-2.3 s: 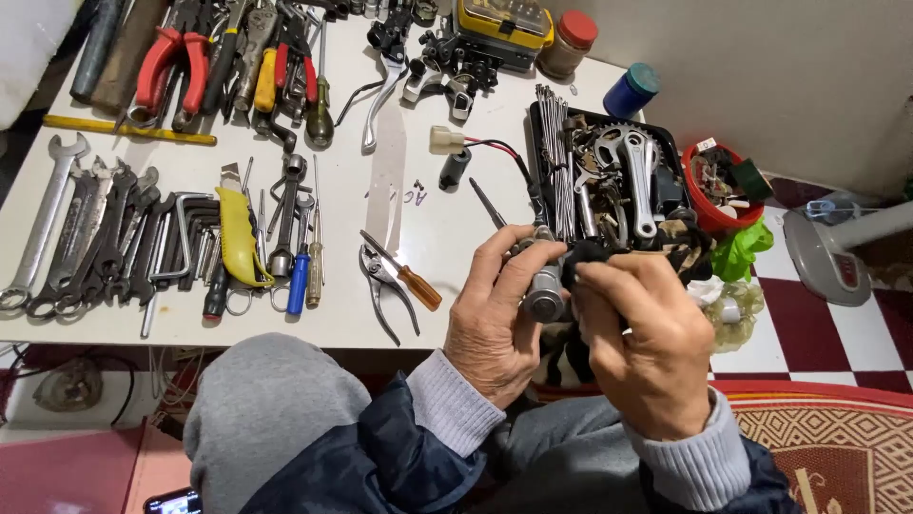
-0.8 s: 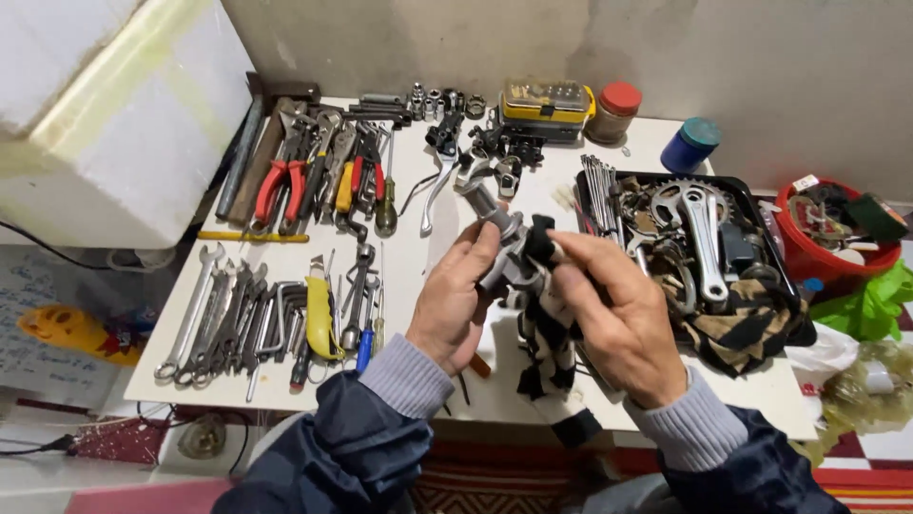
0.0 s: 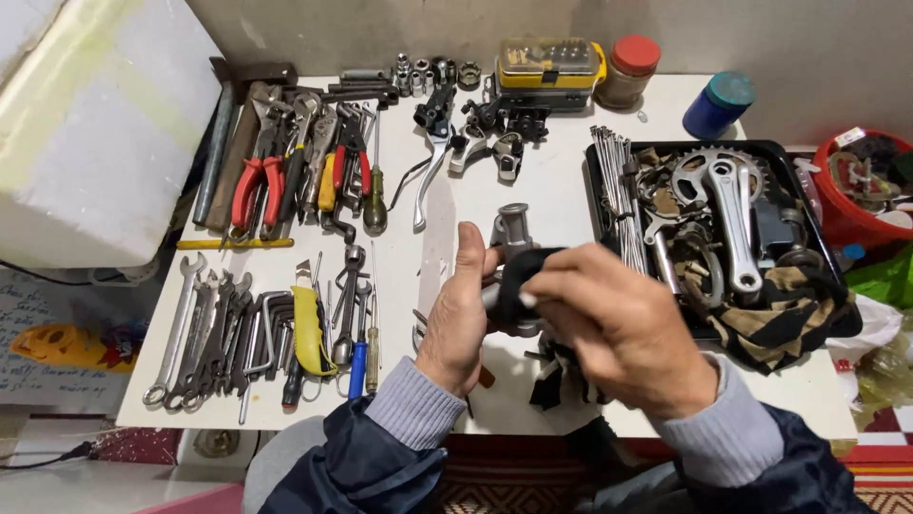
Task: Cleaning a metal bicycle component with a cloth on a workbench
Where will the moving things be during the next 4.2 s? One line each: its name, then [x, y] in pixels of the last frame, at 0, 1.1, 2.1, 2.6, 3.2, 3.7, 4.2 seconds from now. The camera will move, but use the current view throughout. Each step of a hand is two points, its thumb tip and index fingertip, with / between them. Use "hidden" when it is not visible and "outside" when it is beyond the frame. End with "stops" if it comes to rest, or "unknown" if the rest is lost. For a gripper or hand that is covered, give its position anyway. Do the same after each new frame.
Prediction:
grey metal ignition lock with wire: [511, 264] [523, 283] [533, 281] [534, 283] [537, 278] [541, 271] [540, 263]
black and cream striped cloth: [549, 336] [573, 338] [568, 338] [586, 329] [582, 332] [588, 332] [584, 325]
left hand: [461, 229]/[541, 251] [488, 237]/[549, 256] [507, 247]/[546, 254] [502, 236]/[555, 262] [500, 232]/[536, 265] [517, 241]/[546, 257] [526, 251]/[550, 261]
right hand: [544, 307]/[528, 281] [566, 268]/[567, 258] [554, 267]/[559, 264] [587, 264]/[584, 248] [574, 296]/[559, 259] [583, 274]/[593, 251] [579, 252]/[585, 244]

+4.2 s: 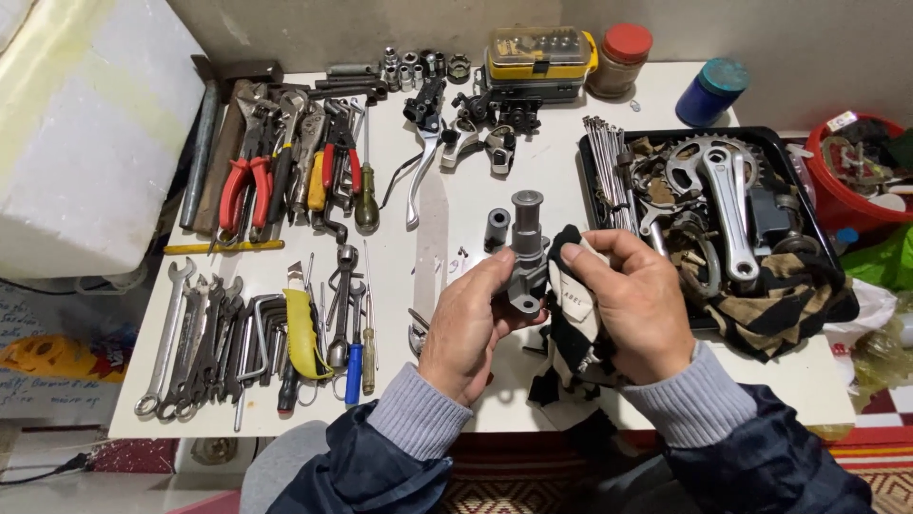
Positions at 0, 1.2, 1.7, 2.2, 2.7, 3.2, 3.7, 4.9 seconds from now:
grey metal ignition lock with wire: [526, 257] [529, 259] [515, 253] [521, 260] [523, 261] [529, 267] [550, 276] [563, 295]
black and cream striped cloth: [573, 317] [571, 320] [559, 325] [560, 324] [591, 307] [574, 318] [593, 314] [578, 360]
left hand: [511, 245]/[537, 255] [518, 274]/[523, 238] [516, 276]/[516, 236] [526, 287]/[509, 239] [515, 278]/[518, 237] [523, 286]/[531, 247] [531, 298]/[540, 242] [560, 326]/[537, 248]
right hand: [565, 244]/[571, 236] [559, 263]/[562, 252] [549, 276]/[555, 258] [549, 271]/[556, 255] [603, 242]/[610, 221] [569, 263]/[572, 236] [605, 237]/[606, 219] [582, 274]/[579, 245]

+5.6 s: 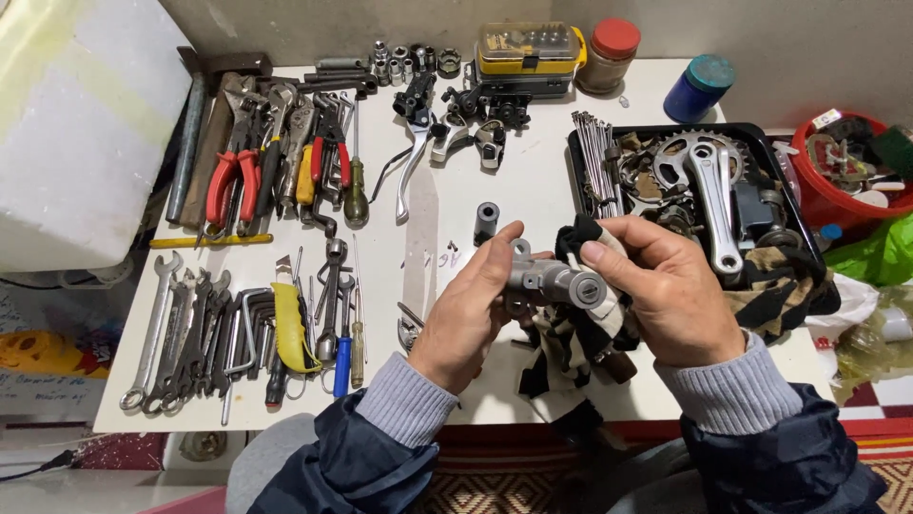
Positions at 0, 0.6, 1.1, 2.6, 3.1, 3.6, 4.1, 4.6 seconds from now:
grey metal ignition lock with wire: [545, 280] [529, 260] [512, 249] [499, 256] [495, 251] [513, 262] [512, 275] [516, 289]
black and cream striped cloth: [568, 331] [574, 330] [578, 330] [555, 341] [556, 342] [555, 346] [546, 353] [546, 362]
left hand: [501, 237]/[521, 228] [523, 260]/[519, 234] [503, 227]/[519, 234] [484, 240]/[503, 255] [478, 236]/[518, 238] [496, 246]/[512, 253] [502, 255]/[518, 252] [510, 264]/[519, 274]
right hand: [576, 245]/[566, 232] [574, 261]/[564, 248] [567, 264]/[559, 242] [535, 295]/[538, 279] [544, 279]/[543, 264] [547, 273]/[543, 264] [552, 282]/[539, 266] [545, 269]/[543, 263]

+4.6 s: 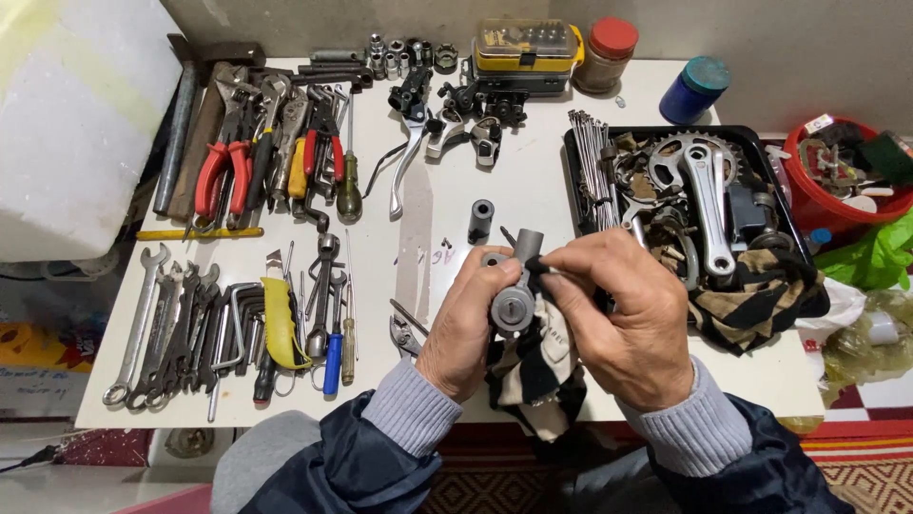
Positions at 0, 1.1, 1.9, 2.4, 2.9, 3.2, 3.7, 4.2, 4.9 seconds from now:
grey metal ignition lock with wire: [515, 290] [469, 260] [502, 281] [450, 248] [472, 264] [447, 246] [453, 246] [472, 244] [507, 257]
black and cream striped cloth: [545, 364] [536, 340] [522, 356] [543, 328] [517, 342] [519, 345] [509, 357] [512, 348] [534, 334]
left hand: [509, 264]/[517, 274] [459, 240]/[500, 222] [491, 249]/[497, 249] [428, 227]/[456, 234] [467, 231]/[502, 234] [426, 218]/[469, 216] [433, 221]/[483, 220] [454, 230]/[483, 223] [487, 236]/[489, 238]
right hand: [545, 270]/[543, 264] [573, 261]/[577, 240] [532, 283]/[526, 254] [580, 254]/[588, 220] [524, 284]/[520, 252] [541, 296]/[531, 271] [516, 306]/[509, 289] [516, 289]/[518, 257] [558, 272]/[561, 243]

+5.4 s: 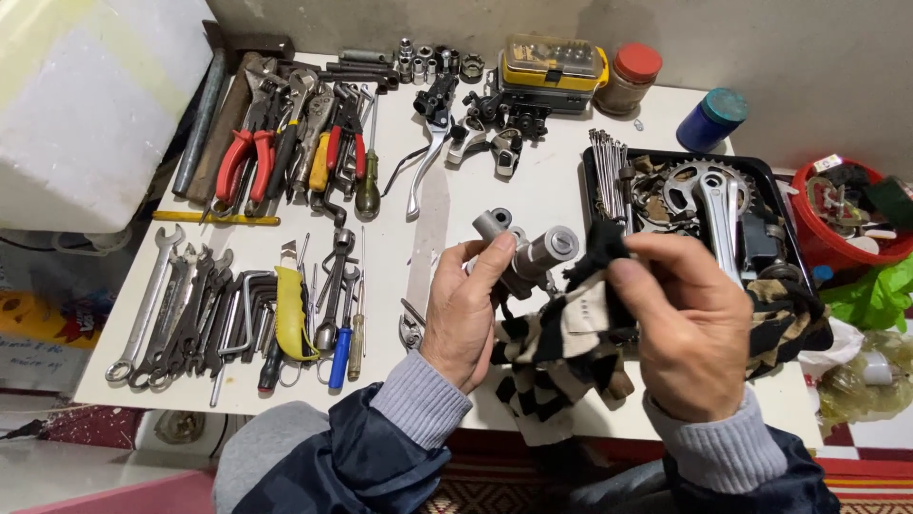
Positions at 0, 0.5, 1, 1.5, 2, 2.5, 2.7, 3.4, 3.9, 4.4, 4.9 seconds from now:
grey metal ignition lock with wire: [525, 257] [446, 210] [448, 206] [535, 251] [539, 262] [538, 274] [545, 276] [528, 254] [535, 254] stops
black and cream striped cloth: [568, 336] [682, 305] [651, 308] [558, 352] [571, 333] [568, 339] [602, 331] [523, 363] [539, 356] [554, 349] [571, 342]
left hand: [506, 239]/[497, 237] [414, 199]/[448, 189] [409, 188]/[455, 179] [509, 236]/[479, 213] [522, 242]/[515, 258] [524, 251]/[520, 270] [533, 252]/[532, 269] [485, 236]/[511, 236] [517, 241]/[526, 258] [521, 253]/[529, 269] [534, 258]/[531, 270]
right hand: [618, 267]/[618, 247] [798, 226]/[801, 204] [760, 223]/[761, 210] [564, 288]/[570, 274] [584, 269]/[590, 252] [568, 275]/[572, 260] [624, 248]/[636, 232] [519, 310]/[520, 293] [552, 275]/[555, 265] [568, 263]/[566, 256] [588, 253]/[594, 241]

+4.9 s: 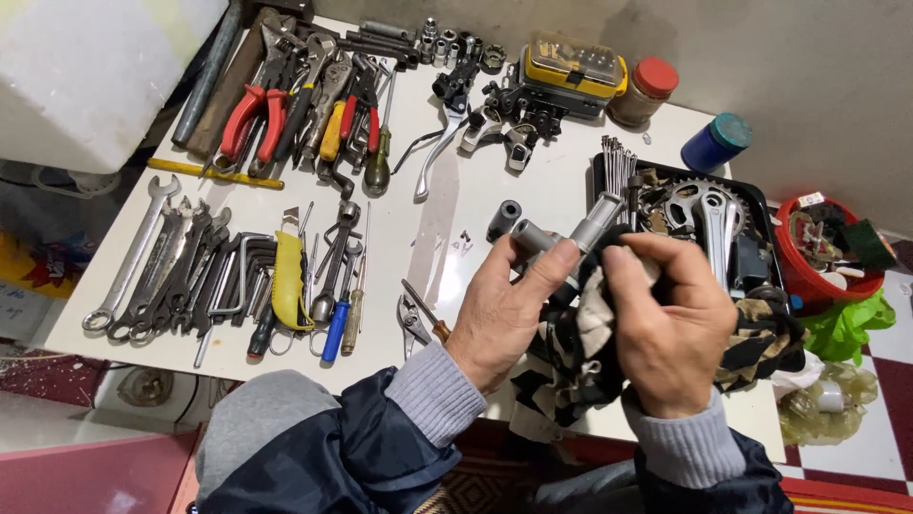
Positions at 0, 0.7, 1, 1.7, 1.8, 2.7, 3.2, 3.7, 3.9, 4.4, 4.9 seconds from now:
grey metal ignition lock with wire: [568, 250] [558, 250] [571, 237] [552, 254] [545, 257] [546, 241] [578, 257] [578, 254] [572, 254] [569, 257] [568, 263]
black and cream striped cloth: [588, 336] [586, 336] [560, 349] [591, 340] [591, 336] [596, 333] [604, 350] [605, 351] [605, 351] [584, 360] [589, 363]
left hand: [568, 247]/[557, 261] [544, 232]/[552, 237] [544, 240]/[552, 223] [544, 247]/[559, 251] [539, 242]/[551, 250] [566, 243]/[545, 222] [609, 297]/[579, 224] [600, 297]/[574, 238] [586, 288]/[560, 229] [578, 300]/[561, 239] [585, 305]/[557, 248]
right hand: [615, 250]/[623, 239] [629, 263]/[638, 245] [558, 277]/[580, 246] [627, 268]/[627, 252] [643, 265]/[643, 245] [643, 256]/[642, 234] [627, 258]/[608, 249] [646, 265]/[640, 250] [654, 263]/[655, 241] [600, 281]/[594, 271] [609, 280]/[604, 273]

